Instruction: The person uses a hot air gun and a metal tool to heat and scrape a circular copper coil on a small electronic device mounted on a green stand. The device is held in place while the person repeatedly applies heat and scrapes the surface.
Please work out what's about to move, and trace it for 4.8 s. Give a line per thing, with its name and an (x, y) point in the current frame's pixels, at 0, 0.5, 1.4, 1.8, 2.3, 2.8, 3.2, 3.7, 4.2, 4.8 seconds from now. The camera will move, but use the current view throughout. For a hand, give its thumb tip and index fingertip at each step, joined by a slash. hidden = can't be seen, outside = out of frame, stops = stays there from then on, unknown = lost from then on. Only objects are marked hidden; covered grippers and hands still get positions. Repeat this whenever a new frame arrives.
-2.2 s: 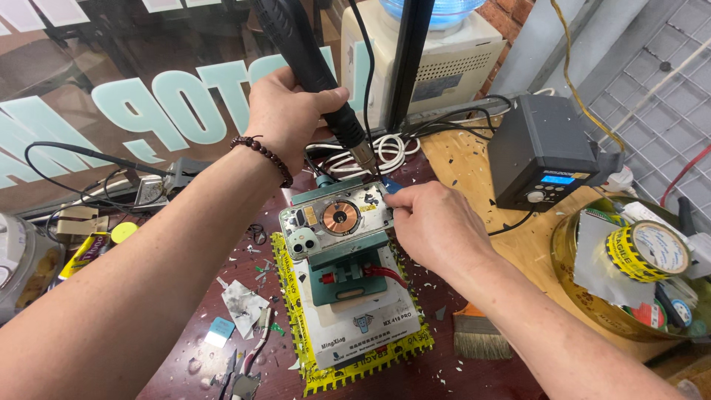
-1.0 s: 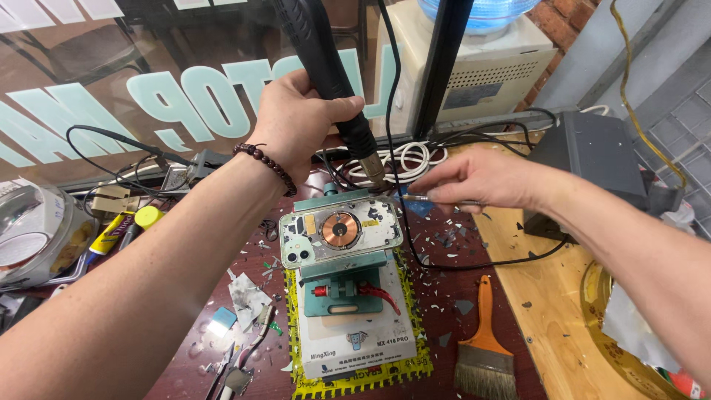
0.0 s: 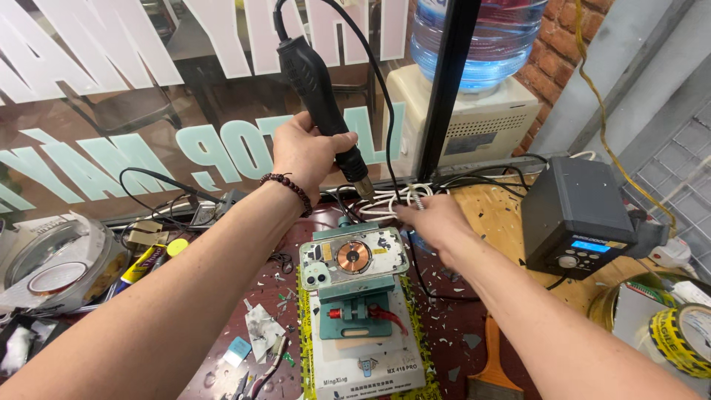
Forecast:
black hot air gun: (325, 113) (349, 115) (312, 214) (292, 255) (249, 279) (257, 274) (245, 274) (224, 197) (231, 204) (228, 243)
metal scraper knife: (416, 200) (425, 221) (458, 228) (444, 226) (438, 309) (383, 249) (408, 248) (363, 291) (357, 279) (362, 293)
left hand: (353, 138)/(343, 125) (379, 132)/(369, 125) (327, 231)/(333, 217) (303, 269)/(308, 254) (266, 293)/(264, 276) (267, 291)/(272, 276) (259, 288)/(259, 275) (236, 211)/(239, 201) (244, 222)/(248, 206) (239, 259)/(239, 246)
right hand: (400, 212)/(406, 221) (408, 237)/(416, 247) (429, 241)/(432, 241) (421, 237)/(422, 245) (414, 285)/(410, 265) (368, 268)/(375, 255) (402, 258)/(413, 255) (367, 307)/(362, 283) (354, 284)/(351, 267) (372, 307)/(366, 288)

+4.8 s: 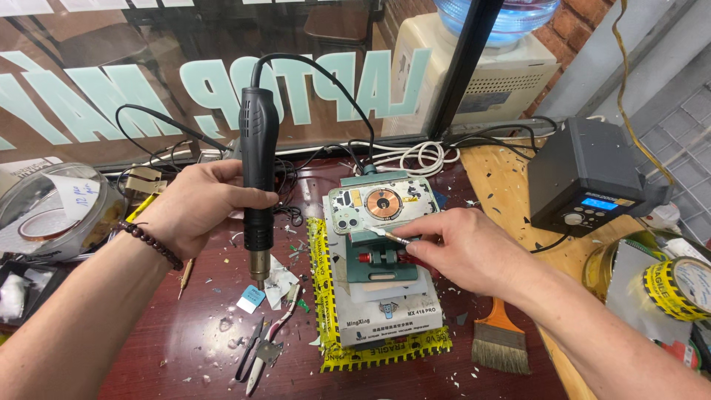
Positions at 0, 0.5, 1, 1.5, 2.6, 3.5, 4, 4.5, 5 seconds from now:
black hot air gun: (259, 183) (266, 137) (284, 137) (280, 136) (285, 139) (284, 139) (282, 141) (282, 141) (286, 137)
metal scraper knife: (397, 238) (404, 233) (403, 215) (402, 218) (387, 223) (394, 215) (387, 220) (392, 224) (388, 219)
left hand: (271, 200)/(269, 188) (287, 162)/(289, 140) (319, 164)/(304, 145) (314, 161)/(303, 149) (322, 163)/(308, 148) stops
right hand: (408, 251)/(399, 234) (417, 241)/(400, 224) (414, 222)/(388, 215) (409, 222)/(390, 213) (404, 224)/(388, 219) (403, 218)/(390, 211) (401, 216)/(385, 214) (398, 223)/(385, 220) (400, 213)/(378, 213)

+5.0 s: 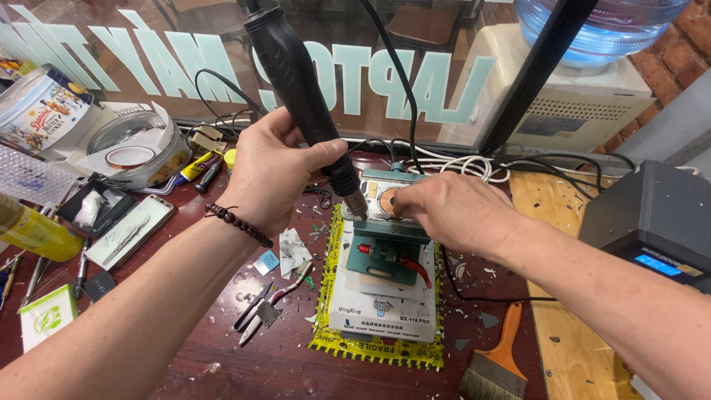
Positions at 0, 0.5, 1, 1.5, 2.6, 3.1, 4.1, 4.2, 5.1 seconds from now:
black hot air gun: (311, 114) (298, 113) (301, 113) (305, 114) (262, 146) (275, 123) (294, 116) (297, 117) (274, 126)
left hand: (340, 147)/(332, 129) (328, 146)/(318, 125) (332, 143)/(323, 124) (333, 147)/(324, 126) (280, 178)/(281, 152) (302, 154)/(298, 135) (324, 145)/(316, 129) (328, 147)/(317, 130) (299, 152)/(293, 133)

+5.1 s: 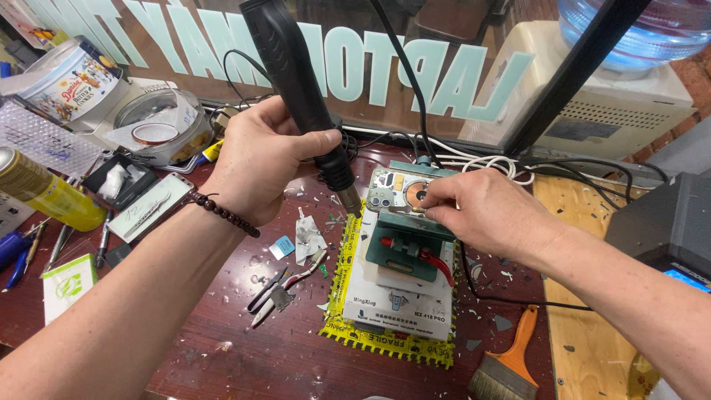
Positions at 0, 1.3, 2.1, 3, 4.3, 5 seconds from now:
black hot air gun: (309, 109) (315, 100) (318, 127) (269, 193) (287, 187) (287, 189)
metal scraper knife: (423, 211) (407, 202) (430, 209) (435, 198) (458, 188) (433, 196)
left hand: (332, 138)/(327, 118) (344, 130)/(335, 112) (337, 156)/(334, 135) (281, 208)/(282, 191) (298, 200)/(300, 184) (299, 202)/(302, 185)
right hand: (426, 214)/(424, 204) (418, 206)/(413, 196) (438, 213)/(435, 202) (440, 207)/(435, 195) (444, 197)/(451, 189) (436, 204)/(438, 193)

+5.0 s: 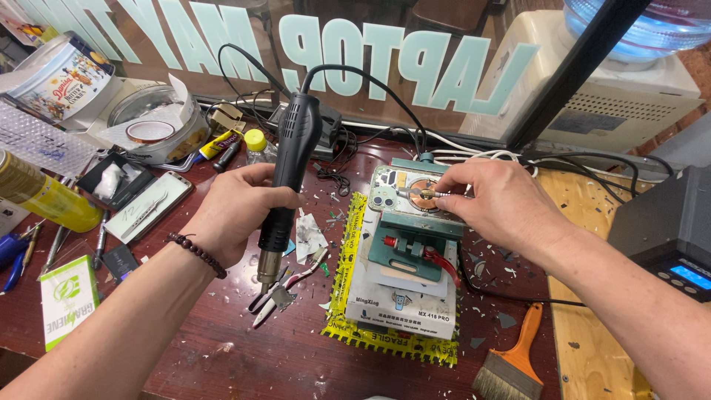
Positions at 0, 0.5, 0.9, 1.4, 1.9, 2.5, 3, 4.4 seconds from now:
black hot air gun: (286, 189) (290, 174) (292, 179) (298, 119) (366, 69) (383, 79) (387, 80) (385, 85)
left hand: (298, 202)/(301, 185) (305, 188)/(308, 170) (307, 193)/(308, 176) (313, 138)/(311, 130) (384, 85)/(384, 69) (399, 101)/(400, 80) (402, 104)/(403, 82) (401, 107)/(403, 84)
right hand: (439, 203)/(441, 191) (443, 198)/(440, 191) (442, 198)/(439, 190) (442, 192)/(438, 186) (442, 198)/(440, 192) (438, 205)/(439, 198) (444, 197)/(441, 191) (437, 193)/(427, 188)

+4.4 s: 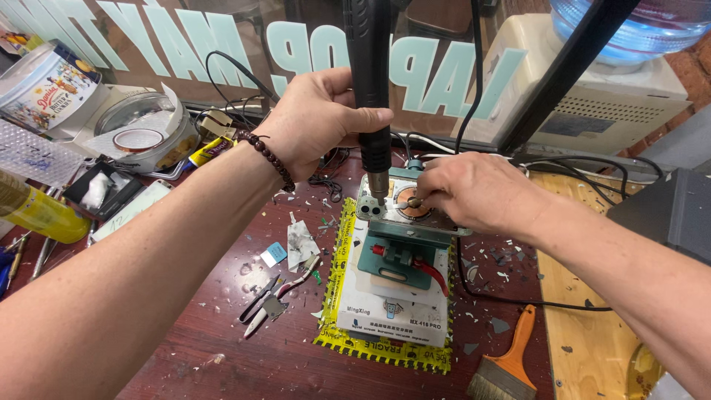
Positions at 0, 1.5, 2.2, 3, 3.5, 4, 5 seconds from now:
black hot air gun: (371, 94) (371, 83) (367, 90) (369, 90) (367, 86) (362, 73) (364, 82)
left hand: (388, 116)/(389, 93) (388, 106)/(391, 83) (383, 114)/(385, 90) (385, 114)/(387, 90) (383, 110)/(386, 86) (379, 92)/(381, 73) (380, 103)/(381, 84)
right hand: (427, 201)/(417, 196) (427, 211)/(429, 206) (421, 209)/(417, 203) (414, 213)/(426, 213) (421, 213)/(427, 208) (430, 193)/(439, 190) (412, 194)/(417, 194)

